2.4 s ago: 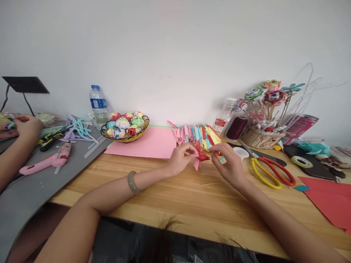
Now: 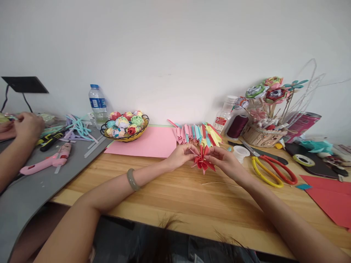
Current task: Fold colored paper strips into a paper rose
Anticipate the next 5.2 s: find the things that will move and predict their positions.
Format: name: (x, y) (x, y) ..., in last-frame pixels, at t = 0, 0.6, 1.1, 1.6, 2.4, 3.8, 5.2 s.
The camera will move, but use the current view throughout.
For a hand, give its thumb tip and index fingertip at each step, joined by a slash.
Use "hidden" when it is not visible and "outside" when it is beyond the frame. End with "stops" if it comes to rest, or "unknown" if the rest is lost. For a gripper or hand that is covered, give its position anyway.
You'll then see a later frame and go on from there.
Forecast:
red and pink paper rose: (202, 161) (203, 163) (202, 158) (202, 158) (205, 165) (201, 172) (201, 171)
left hand: (200, 156)/(198, 154) (202, 156)/(201, 153) (203, 157)/(202, 154) (202, 158)/(202, 156) (205, 165)/(203, 163) (203, 167)/(203, 165) (200, 167)/(201, 162)
right hand: (205, 157)/(206, 157) (203, 159)/(206, 158) (206, 160)/(205, 156) (206, 161)/(206, 159) (209, 167)/(211, 167) (203, 168)/(200, 167) (202, 167)/(205, 166)

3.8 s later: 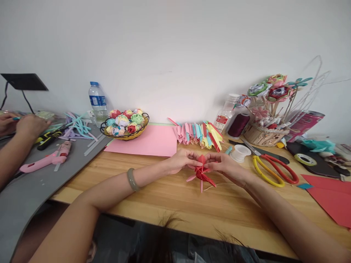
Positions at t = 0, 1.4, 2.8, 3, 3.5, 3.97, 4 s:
red and pink paper rose: (201, 171) (202, 170) (200, 170) (200, 170) (205, 163) (207, 158) (206, 157)
left hand: (204, 166)/(203, 164) (201, 166)/(201, 161) (199, 164)/(200, 163) (198, 165)/(199, 164) (197, 143)/(201, 151) (203, 155)/(202, 152) (203, 155)/(202, 153)
right hand: (203, 167)/(201, 166) (203, 166)/(205, 165) (199, 164)/(199, 166) (200, 165)/(200, 167) (209, 156)/(205, 156) (213, 155)/(211, 159) (213, 155)/(210, 159)

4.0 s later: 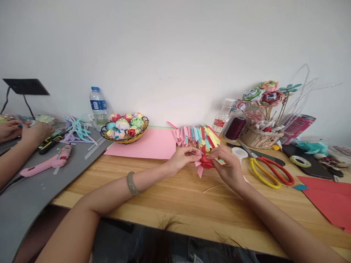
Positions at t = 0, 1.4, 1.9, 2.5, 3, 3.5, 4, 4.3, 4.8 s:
left hand: (201, 158)/(201, 156) (196, 155)/(196, 155) (195, 152)/(193, 152) (199, 160)/(196, 158) (199, 157)/(200, 156) (200, 157)/(200, 155) (201, 157)/(202, 157) (200, 158)/(201, 157) (201, 163)/(203, 161)
right hand: (210, 158)/(208, 161) (205, 158)/(210, 164) (208, 157)/(215, 163) (201, 161)/(197, 162) (200, 159)/(198, 158) (202, 160)/(201, 156) (204, 160)/(203, 159) (204, 161)/(206, 163) (204, 165)/(207, 166)

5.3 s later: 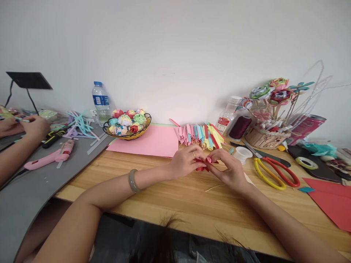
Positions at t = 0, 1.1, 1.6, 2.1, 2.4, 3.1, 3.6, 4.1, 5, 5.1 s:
red and pink paper rose: (205, 164) (203, 165) (202, 166) (204, 168) (204, 168) (202, 167) (202, 168) (204, 157) (203, 160) (203, 161)
left hand: (206, 164)/(205, 160) (207, 163)/(203, 160) (207, 165)/(204, 162) (205, 167)/(205, 162) (204, 162)/(203, 161) (203, 162)/(200, 159) (201, 151)/(201, 159) (201, 156)/(199, 154) (199, 159)/(197, 159) (199, 159)/(198, 160)
right hand: (207, 163)/(211, 165) (207, 164)/(211, 165) (206, 165)/(209, 165) (206, 163)/(209, 163) (206, 160)/(207, 161) (203, 161)/(207, 162) (207, 161)/(203, 162) (212, 155)/(209, 152) (209, 159)/(204, 160) (206, 161)/(203, 159)

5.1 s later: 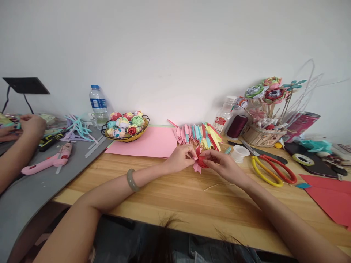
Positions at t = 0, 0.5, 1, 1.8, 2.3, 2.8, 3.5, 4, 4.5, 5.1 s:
red and pink paper rose: (200, 161) (200, 159) (201, 159) (202, 157) (200, 166) (200, 166) (198, 171) (199, 168) (202, 168) (204, 158)
left hand: (196, 159)/(196, 159) (197, 163)/(198, 168) (198, 163)/(199, 169) (203, 157)/(201, 147) (202, 152)/(203, 158) (203, 157)/(205, 164) (205, 158)/(203, 169) (202, 151)/(202, 165) (204, 156)/(207, 161) (200, 152)/(199, 151)
right hand: (203, 160)/(200, 159) (203, 162)/(203, 164) (201, 158)/(202, 163) (207, 154)/(202, 153) (204, 159)/(199, 160) (206, 160)/(201, 162) (203, 166)/(196, 163) (209, 167)/(203, 167) (212, 171)/(205, 169) (210, 150)/(201, 150)

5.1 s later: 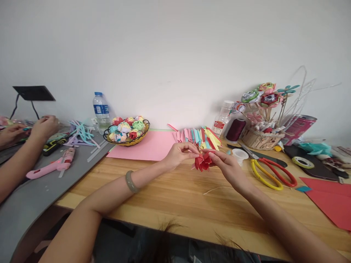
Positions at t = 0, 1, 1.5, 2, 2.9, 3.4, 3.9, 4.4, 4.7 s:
red and pink paper rose: (203, 161) (201, 167) (200, 165) (200, 166) (200, 169) (200, 170) (199, 172) stops
left hand: (199, 155)/(198, 154) (201, 165)/(198, 159) (199, 163)/(199, 160) (198, 164)/(199, 162) (202, 165)/(200, 161) (202, 166)/(199, 162) (204, 167)/(198, 163) (202, 168)/(198, 163) (201, 169)/(197, 165)
right hand: (208, 154)/(199, 153) (201, 161)/(201, 160) (202, 164)/(202, 165) (202, 165)/(204, 164) (203, 164)/(206, 163) (202, 164)/(205, 166) (202, 165)/(202, 165) (200, 165)/(201, 165) (200, 166)/(202, 168)

